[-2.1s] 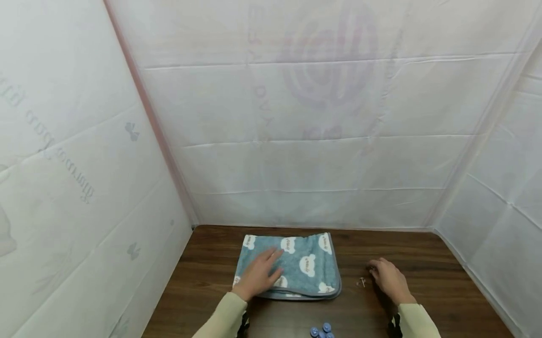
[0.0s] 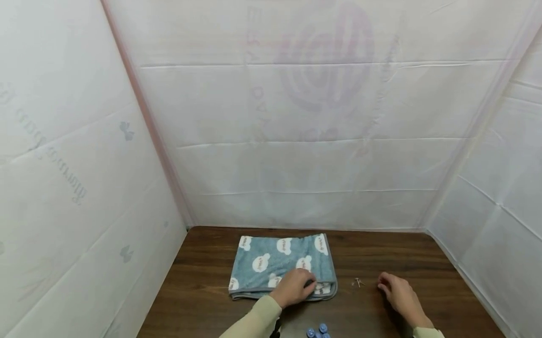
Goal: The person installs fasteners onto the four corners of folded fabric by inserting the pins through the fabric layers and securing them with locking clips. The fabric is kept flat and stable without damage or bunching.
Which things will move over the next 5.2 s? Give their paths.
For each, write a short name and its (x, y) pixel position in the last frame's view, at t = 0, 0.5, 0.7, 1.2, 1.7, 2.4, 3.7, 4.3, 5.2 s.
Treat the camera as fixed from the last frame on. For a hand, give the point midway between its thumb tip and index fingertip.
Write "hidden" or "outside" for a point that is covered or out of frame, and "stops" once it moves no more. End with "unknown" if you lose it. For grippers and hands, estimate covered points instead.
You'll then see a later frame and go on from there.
small fastener pin: hidden (368, 280) (360, 276) (339, 266) (327, 261) (319, 264) hidden hidden (319, 271)
left hand: (311, 286) (303, 276) (301, 273) (301, 272) (302, 271) (303, 273) (306, 277) (306, 276) (301, 282)
right hand: (373, 287) (363, 281) (356, 278) (337, 270) (322, 265) (315, 267) (311, 272) stops

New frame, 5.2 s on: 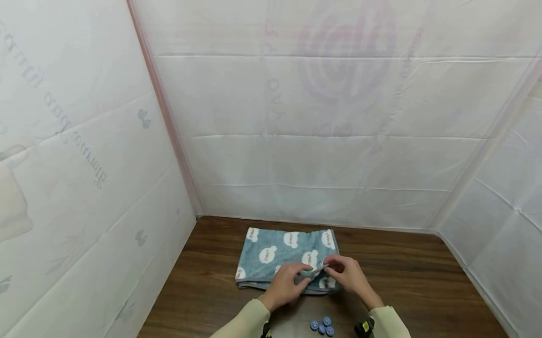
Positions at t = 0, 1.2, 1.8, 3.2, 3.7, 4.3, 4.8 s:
round blue locking clip: (314, 325) (315, 323) (313, 316) (301, 271) (307, 262) (308, 261) (311, 262)
left hand: (307, 276) (312, 327) (312, 319) (299, 273) (303, 263) (305, 262) (308, 264)

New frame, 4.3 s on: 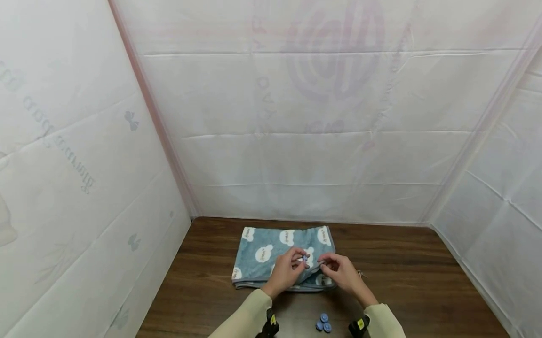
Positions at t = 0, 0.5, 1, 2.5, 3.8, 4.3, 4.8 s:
round blue locking clip: (304, 259) (307, 260) (309, 260) (309, 263) (311, 262) (314, 266) hidden
left hand: (301, 260) (304, 261) (304, 262) (304, 264) (307, 265) (309, 284) (300, 267)
right hand: (313, 265) (312, 265) (310, 266) (310, 269) (310, 269) (311, 268) (325, 266)

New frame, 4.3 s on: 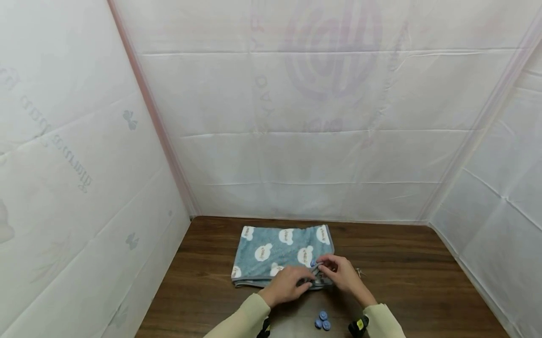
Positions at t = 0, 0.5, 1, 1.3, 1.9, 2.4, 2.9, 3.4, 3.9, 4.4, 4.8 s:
left hand: (308, 282) (299, 265) (275, 246) (269, 247) (268, 251) (268, 255) (268, 255) (275, 246) (309, 274) (315, 284) (313, 283)
right hand: (311, 267) (324, 264) (340, 273) (346, 275) (350, 277) (352, 276) (355, 278) (365, 283) (374, 283) stops

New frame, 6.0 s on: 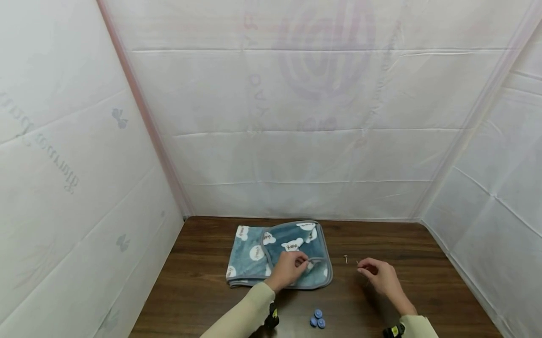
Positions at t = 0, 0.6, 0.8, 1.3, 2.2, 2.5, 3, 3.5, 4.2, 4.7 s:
small fastener pin: (357, 266) (332, 258) (328, 258) (322, 259) hidden hidden hidden hidden hidden hidden
left hand: (303, 263) (302, 262) (302, 262) (302, 263) (302, 265) (303, 265) (303, 267) (309, 295) (314, 326) (310, 324)
right hand: (353, 270) (329, 260) (323, 259) (315, 260) (313, 263) stops

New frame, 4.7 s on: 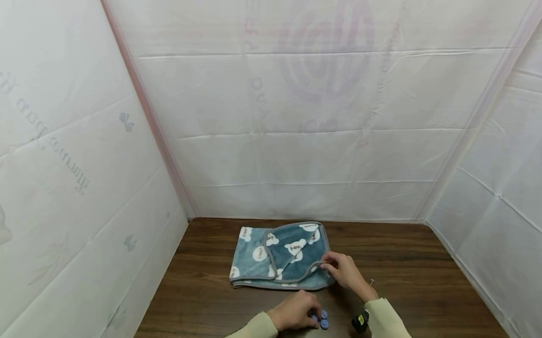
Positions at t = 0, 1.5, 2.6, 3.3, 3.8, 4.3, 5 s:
round blue locking clip: (315, 319) (300, 256) (304, 255) (304, 255) (303, 255) (305, 257) (306, 257)
left hand: (313, 324) (298, 256) stops

